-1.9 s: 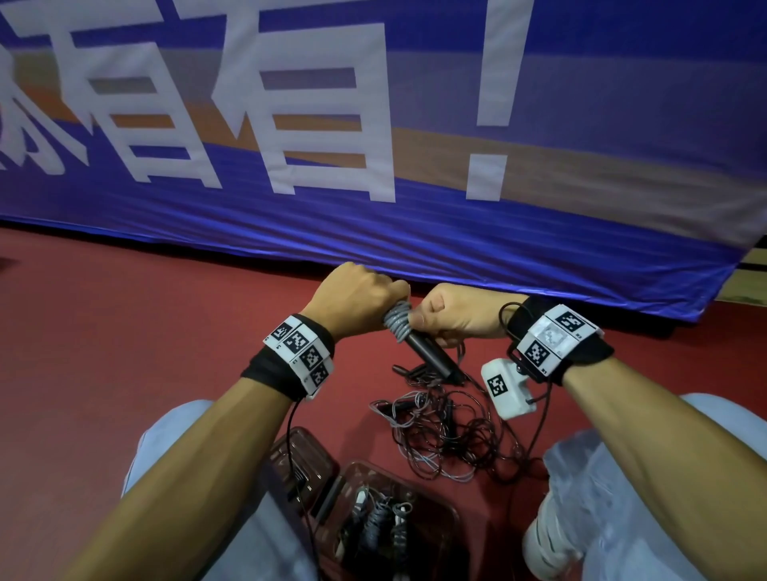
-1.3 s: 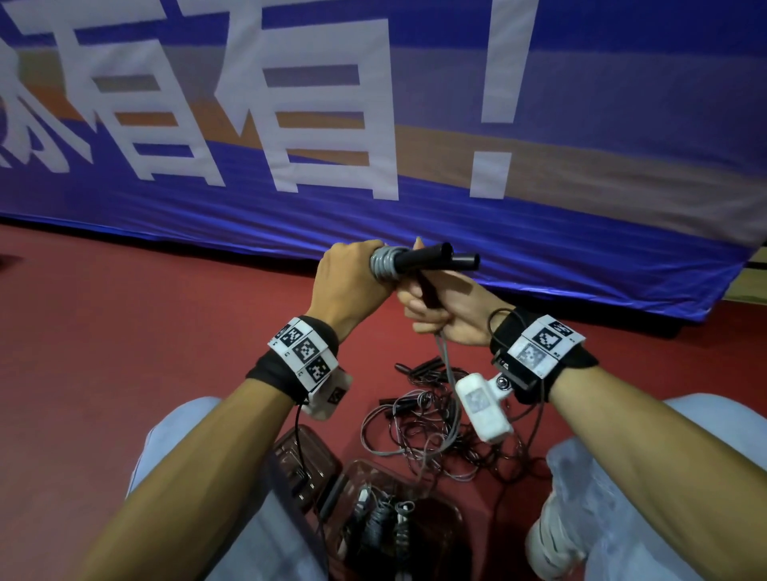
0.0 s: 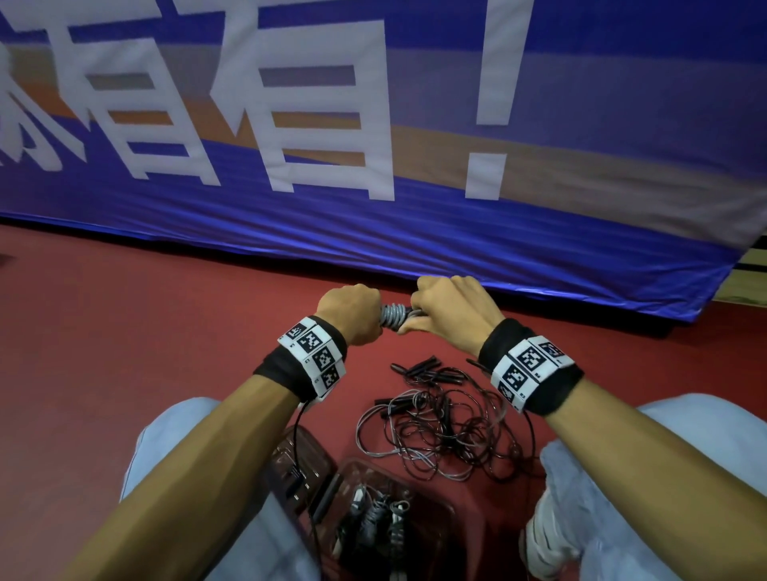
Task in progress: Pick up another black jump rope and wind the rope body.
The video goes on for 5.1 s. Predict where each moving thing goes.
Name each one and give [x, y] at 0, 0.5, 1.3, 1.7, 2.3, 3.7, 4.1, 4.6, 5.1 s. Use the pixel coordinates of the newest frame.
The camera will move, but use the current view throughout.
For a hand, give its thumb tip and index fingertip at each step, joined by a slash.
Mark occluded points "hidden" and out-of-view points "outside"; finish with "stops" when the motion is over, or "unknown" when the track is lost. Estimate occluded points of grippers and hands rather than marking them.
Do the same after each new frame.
jump rope with black handles and gray cord: [395, 316] [387, 317] [396, 308] [388, 281] [389, 266] [403, 352] [407, 352] [392, 315] [386, 279]
left hand: [376, 322]/[366, 309] [370, 303]/[361, 299] [398, 290]/[381, 293] [389, 271]/[377, 278] [389, 282]/[371, 285] [383, 328]/[377, 327] [389, 324]/[383, 324] [384, 303]/[378, 296] [385, 278]/[379, 277]
right hand: [396, 331]/[428, 310] [377, 343]/[419, 328] [403, 304]/[408, 334] [411, 255]/[407, 301] [403, 265]/[393, 289] [412, 367]/[432, 352] [407, 376]/[441, 363] [402, 321]/[401, 349] [412, 261]/[399, 305]

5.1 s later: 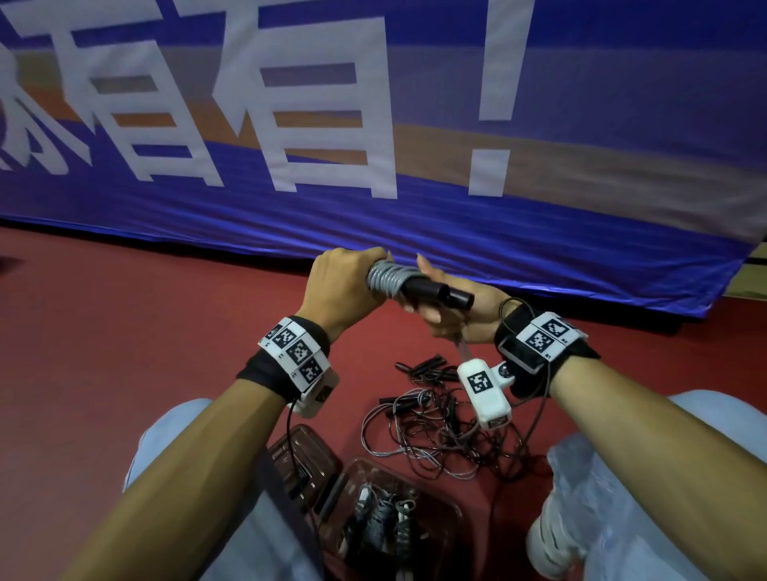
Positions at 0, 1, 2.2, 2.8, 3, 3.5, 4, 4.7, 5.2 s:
jump rope with black handles and gray cord: [388, 278] [398, 298] [380, 293] [383, 253] [391, 273] [407, 296] [398, 323] [395, 315] [390, 279]
left hand: [387, 277]/[381, 276] [377, 309]/[366, 301] [372, 276]/[365, 275] [368, 271]/[361, 275] [379, 287]/[363, 287] [386, 314]/[374, 306] [371, 328]/[364, 315] [373, 300]/[368, 294] [387, 277]/[377, 282]
right hand: [414, 259]/[401, 304] [414, 275]/[424, 314] [399, 282]/[388, 320] [412, 245]/[394, 269] [411, 283]/[397, 291] [439, 314]/[434, 325] [409, 338]/[419, 303] [396, 347]/[410, 348] [415, 259]/[405, 306]

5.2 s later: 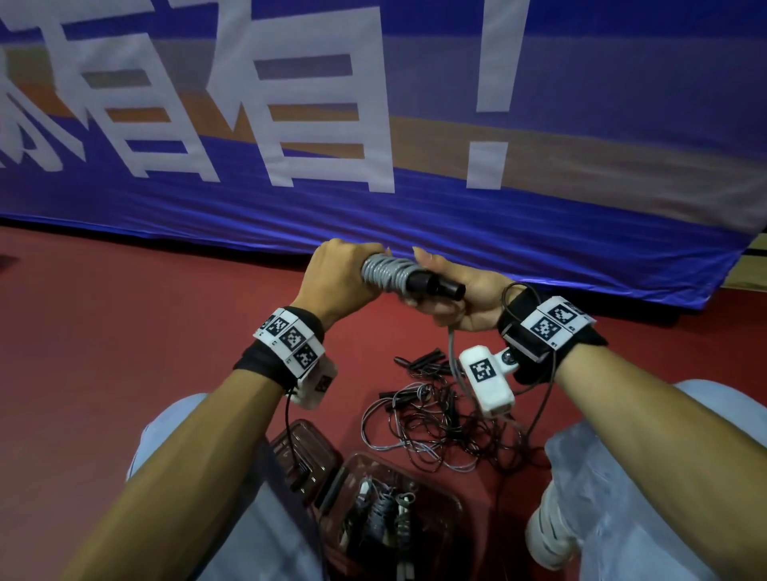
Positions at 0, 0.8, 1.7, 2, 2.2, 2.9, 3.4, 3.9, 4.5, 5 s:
jump rope with black handles and gray cord: [387, 273] [397, 289] [398, 321] [384, 291] [381, 279] [385, 268] [387, 277] [394, 292] [401, 293] [377, 322]
left hand: [384, 271]/[374, 276] [372, 304]/[363, 296] [373, 297]/[365, 295] [361, 276]/[356, 271] [365, 259]/[351, 265] [367, 287]/[349, 284] [372, 298]/[356, 293] [371, 314]/[359, 309] [371, 308]/[366, 318] [403, 319]/[394, 319]
right hand: [412, 253]/[402, 300] [424, 291]/[418, 302] [419, 348]/[430, 340] [403, 309]/[407, 328] [409, 279]/[400, 314] [422, 243]/[405, 282] [405, 256]/[407, 308] [421, 315]/[433, 270] [402, 330]/[405, 342] [378, 324]/[381, 319]

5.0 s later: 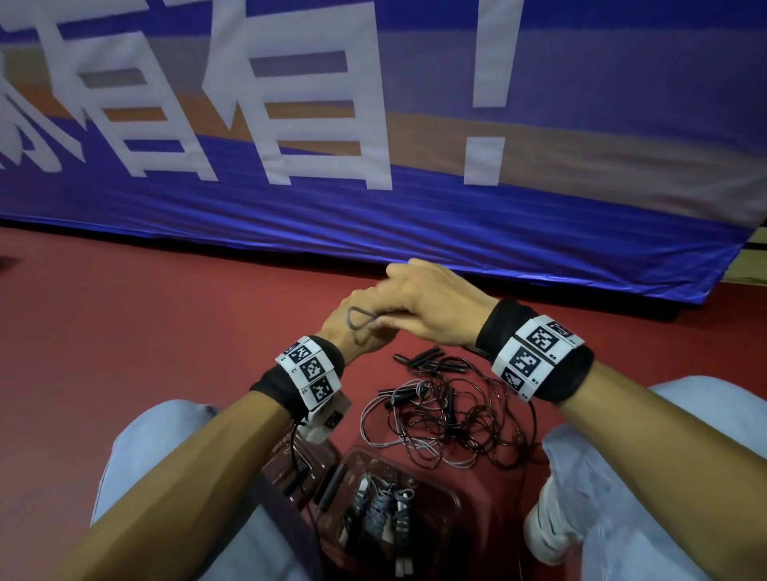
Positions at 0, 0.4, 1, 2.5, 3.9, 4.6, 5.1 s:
jump rope with black handles and gray cord: [372, 319] [385, 287] [408, 306] [382, 261] [384, 289] [396, 281] [410, 264]
left hand: [398, 315]/[390, 316] [388, 303]/[381, 309] [382, 295]/[379, 290] [369, 231]/[366, 249] [375, 273]/[371, 280] [389, 257]/[383, 265] [386, 240]/[392, 239]
right hand: [372, 321]/[375, 316] [376, 284]/[397, 285] [390, 268]/[390, 288] [382, 250]/[377, 218] [381, 279]/[401, 271] [394, 261]/[410, 265] [411, 233]/[425, 254]

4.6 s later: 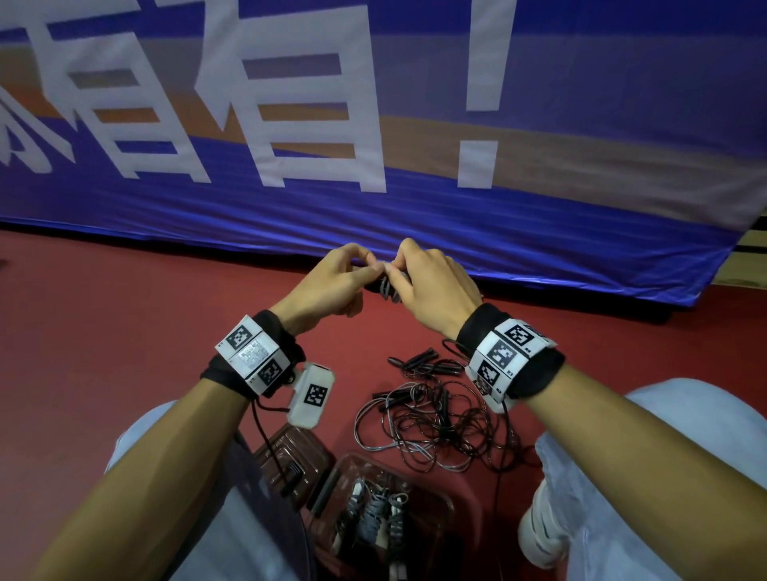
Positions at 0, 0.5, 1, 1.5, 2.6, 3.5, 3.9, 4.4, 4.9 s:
jump rope with black handles and gray cord: [388, 285] [402, 267] [399, 270] [397, 274] [400, 288] [412, 301] [408, 294] [397, 292] [380, 358]
left hand: [381, 261]/[374, 269] [377, 243]/[383, 243] [376, 246]/[383, 241] [381, 258]/[392, 246] [382, 240]/[385, 267] [380, 235]/[372, 272] [393, 243]/[384, 268] [394, 277]/[369, 279] [376, 346]/[357, 345]
right hand: [386, 265]/[402, 268] [403, 237]/[417, 257] [402, 245]/[404, 256] [399, 248]/[408, 263] [391, 234]/[373, 241] [370, 283]/[376, 255] [380, 286]/[382, 257] [394, 302]/[393, 269] [370, 380]/[374, 360]

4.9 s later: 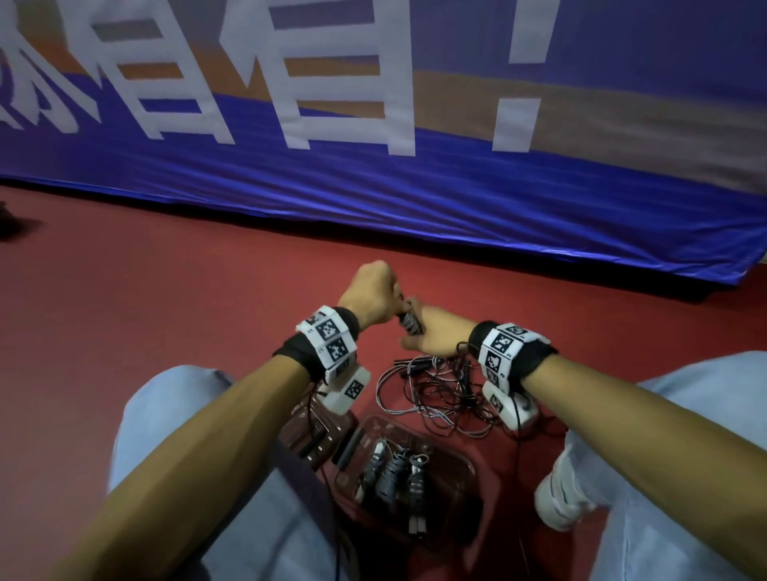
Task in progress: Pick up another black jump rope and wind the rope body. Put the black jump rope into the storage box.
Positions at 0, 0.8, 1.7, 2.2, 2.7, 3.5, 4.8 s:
jump rope with black handles and gray cord: [411, 322] [399, 489] stops
jump rope with black handles and light gray cord: [421, 371] [421, 371] [421, 371] [413, 367] [413, 380] [421, 289] [516, 193]
left hand: [408, 310]/[390, 308] [401, 444]/[398, 451] [399, 396]/[389, 396] [382, 394]/[376, 397] [382, 394]/[379, 396] [419, 263]/[409, 267] [479, 223]/[455, 256]
right hand: [400, 344]/[404, 324] [380, 491]/[390, 475] [417, 402]/[416, 407] [422, 368]/[420, 359] [431, 379]/[428, 364] [418, 306]/[413, 274] [531, 136]/[520, 183]

